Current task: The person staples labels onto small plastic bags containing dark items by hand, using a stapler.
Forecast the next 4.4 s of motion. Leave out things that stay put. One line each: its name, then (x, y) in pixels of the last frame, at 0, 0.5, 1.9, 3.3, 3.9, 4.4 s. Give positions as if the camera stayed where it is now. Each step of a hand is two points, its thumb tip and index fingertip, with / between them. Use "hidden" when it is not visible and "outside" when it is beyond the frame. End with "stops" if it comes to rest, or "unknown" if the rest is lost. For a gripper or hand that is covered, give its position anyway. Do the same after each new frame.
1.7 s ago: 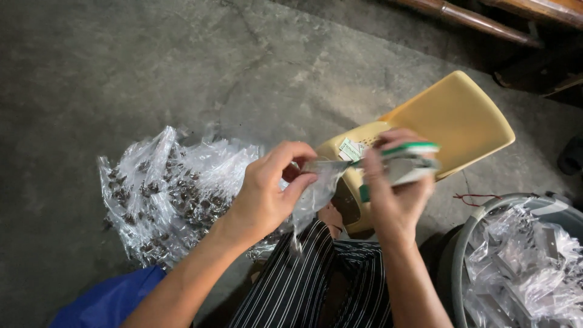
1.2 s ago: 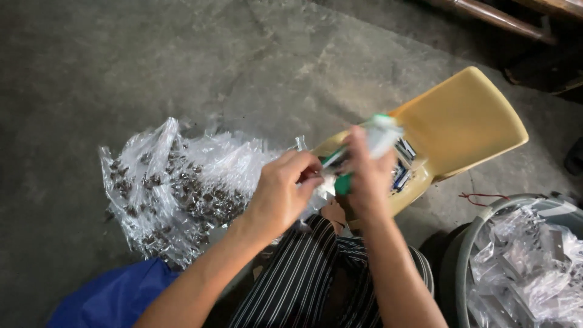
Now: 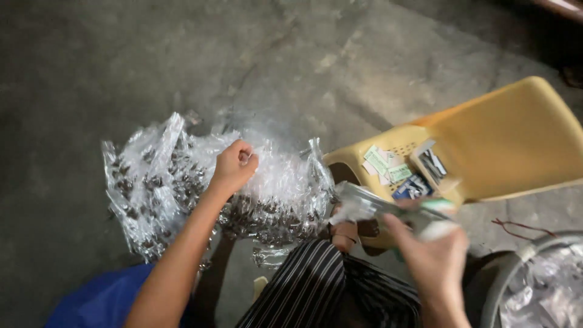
green and white stapler: (424, 221) (428, 198) (438, 204) (408, 216) (393, 196) (412, 200)
bunch of clear bags with label: (360, 204) (344, 214) (352, 253) (337, 250) (343, 253) (338, 227)
left hand: (253, 160)/(251, 160) (353, 326)/(339, 285) (368, 243)/(369, 238) (324, 246)/(317, 249) (336, 240)/(330, 239) (328, 228)/(325, 227)
right hand: (388, 217)/(401, 204) (380, 192)/(405, 192) (429, 184)/(426, 207) (469, 198)/(418, 205) (390, 173)/(383, 195) (429, 176)/(403, 186)

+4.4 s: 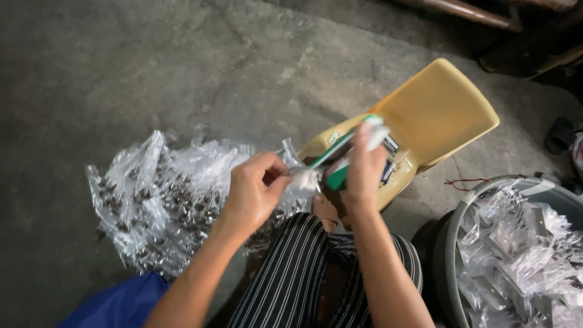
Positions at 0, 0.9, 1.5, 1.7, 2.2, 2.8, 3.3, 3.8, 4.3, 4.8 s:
green and white stapler: (353, 149) (352, 177) (343, 180) (343, 179) (356, 187) outside outside outside (482, 241) (443, 192)
bunch of clear bags with label: (302, 180) (303, 183) (306, 184) (283, 199) (309, 223) (518, 217) outside hidden hidden hidden
left hand: (296, 183)/(292, 181) (294, 179)/(277, 167) (296, 191)/(299, 179) (293, 170)/(298, 149) (321, 206)/(328, 184) (301, 241)/(306, 231) (286, 224)/(288, 214) (325, 175)/(323, 176) (334, 154)/(331, 145) (341, 152)/(341, 152)
right hand: (358, 125)/(347, 142) (319, 178)/(330, 174) (319, 186)/(331, 178) (319, 190)/(332, 180) (334, 202)/(353, 179) outside outside (550, 327)/(570, 324) (465, 234)/(468, 232) (423, 187)/(428, 188)

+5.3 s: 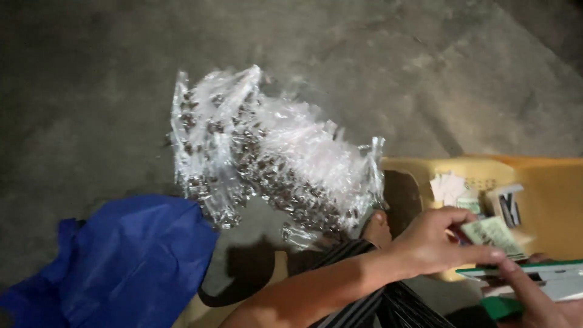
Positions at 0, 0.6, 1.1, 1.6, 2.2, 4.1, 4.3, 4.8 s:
green and white stapler: (533, 285) (497, 274) (471, 252) (562, 294) (581, 285) hidden (570, 308) (531, 248)
pale green printed label: (492, 238) (482, 248) (413, 219) (453, 230) (472, 264) hidden hidden (458, 199)
bunch of clear bags with dark items: hidden hidden (296, 175) (445, 245) (440, 301) (452, 273) (455, 260) (458, 221)
left hand: (494, 255)/(484, 238) (237, 172)/(231, 172) (306, 178)/(301, 179) (467, 290)/(467, 210) (470, 269)/(493, 258) (278, 125)/(281, 123) (304, 118)/(297, 121) (460, 270)/(448, 254)
right hand: (504, 281)/(502, 267) (480, 249)/(508, 242) (433, 240)/(450, 232) (490, 261)/(535, 271) outside outside/(563, 313) (515, 282)/(545, 293) (492, 226)/(518, 230)

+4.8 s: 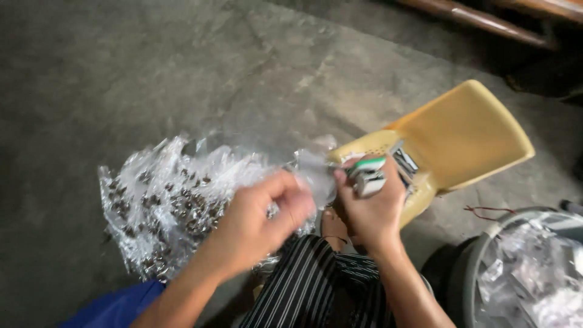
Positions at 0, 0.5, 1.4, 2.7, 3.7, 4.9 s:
green and white stapler: (367, 176) (441, 204) (351, 157) (440, 209) (417, 213) (389, 166)
pale green printed label: (314, 166) hidden hidden hidden (353, 194) (334, 203)
bunch of clear bags with dark items: (312, 179) (356, 219) (323, 215) (362, 205) (357, 219) (338, 237)
left hand: (310, 208)/(310, 203) (352, 202)/(372, 205) (325, 199)/(320, 190) (219, 179)/(222, 185) (374, 210)/(383, 184) (349, 213)/(343, 195)
right hand: (343, 173)/(355, 168) (386, 200)/(416, 192) (334, 140)/(340, 163) (404, 208)/(421, 203) (373, 204)/(395, 203) (377, 141)/(379, 172)

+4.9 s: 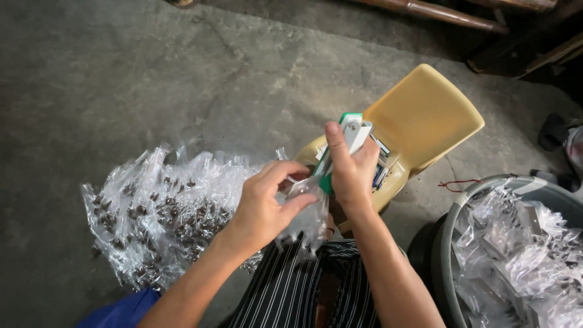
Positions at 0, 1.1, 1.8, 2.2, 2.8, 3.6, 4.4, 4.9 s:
green and white stapler: (345, 146) (359, 187) (354, 208) (355, 215) outside outside (566, 314) hidden
pale green printed label: (299, 184) (316, 169) (315, 202) (333, 223) hidden hidden hidden hidden
bunch of clear bags with dark items: (305, 214) (311, 187) (304, 158) (327, 250) outside (579, 304) hidden hidden
left hand: (313, 192)/(306, 176) (333, 212)/(294, 159) (328, 212)/(303, 135) (345, 240)/(353, 212) (306, 232)/(310, 223) (313, 208)/(313, 201) (296, 188)/(297, 182) (340, 171)/(340, 158)
right hand: (331, 125)/(338, 153) (326, 190)/(344, 180) (332, 210)/(341, 203) (353, 229)/(357, 204) outside (581, 302)/outside (556, 311)/(569, 304) (544, 284)/(541, 281)

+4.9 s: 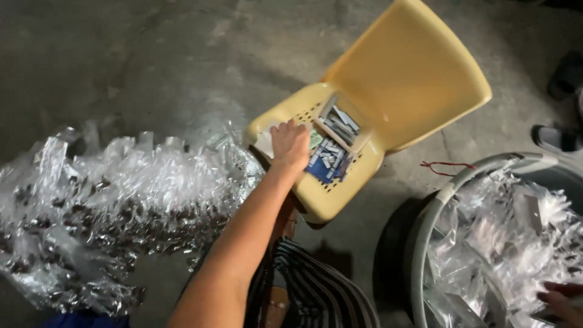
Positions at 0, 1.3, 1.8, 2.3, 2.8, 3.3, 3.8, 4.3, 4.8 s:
green and white stapler: hidden (374, 201) (264, 192) (252, 276) (313, 207) (266, 169) (365, 192) (388, 219) (334, 183)
pale green printed label: (312, 138) (329, 188) (199, 200) outside (41, 327) (166, 265) (313, 190) (363, 192) (269, 194)
small clear bag with dark items: hidden (181, 165) (150, 130) (111, 294) outside (203, 304) (291, 200) (315, 198) (277, 204)
small clear bag with dark items: hidden hidden hidden hidden hidden hidden hidden (237, 249) (201, 175)
left hand: (301, 150)/(301, 133) (188, 173)/(188, 174) (139, 167)/(131, 167) outside/(47, 275) (147, 262)/(123, 263) (225, 236)/(208, 228) (261, 211)/(258, 192) (236, 255)/(239, 257) (195, 196)/(191, 208)
right hand: (535, 283)/(531, 277) (348, 189)/(367, 173) (237, 201)/(252, 183) (188, 268)/(209, 256) (310, 187)/(303, 156) (245, 138)/(255, 165) (333, 194)/(362, 174) (377, 199)/(386, 189) (297, 191)/(318, 176)

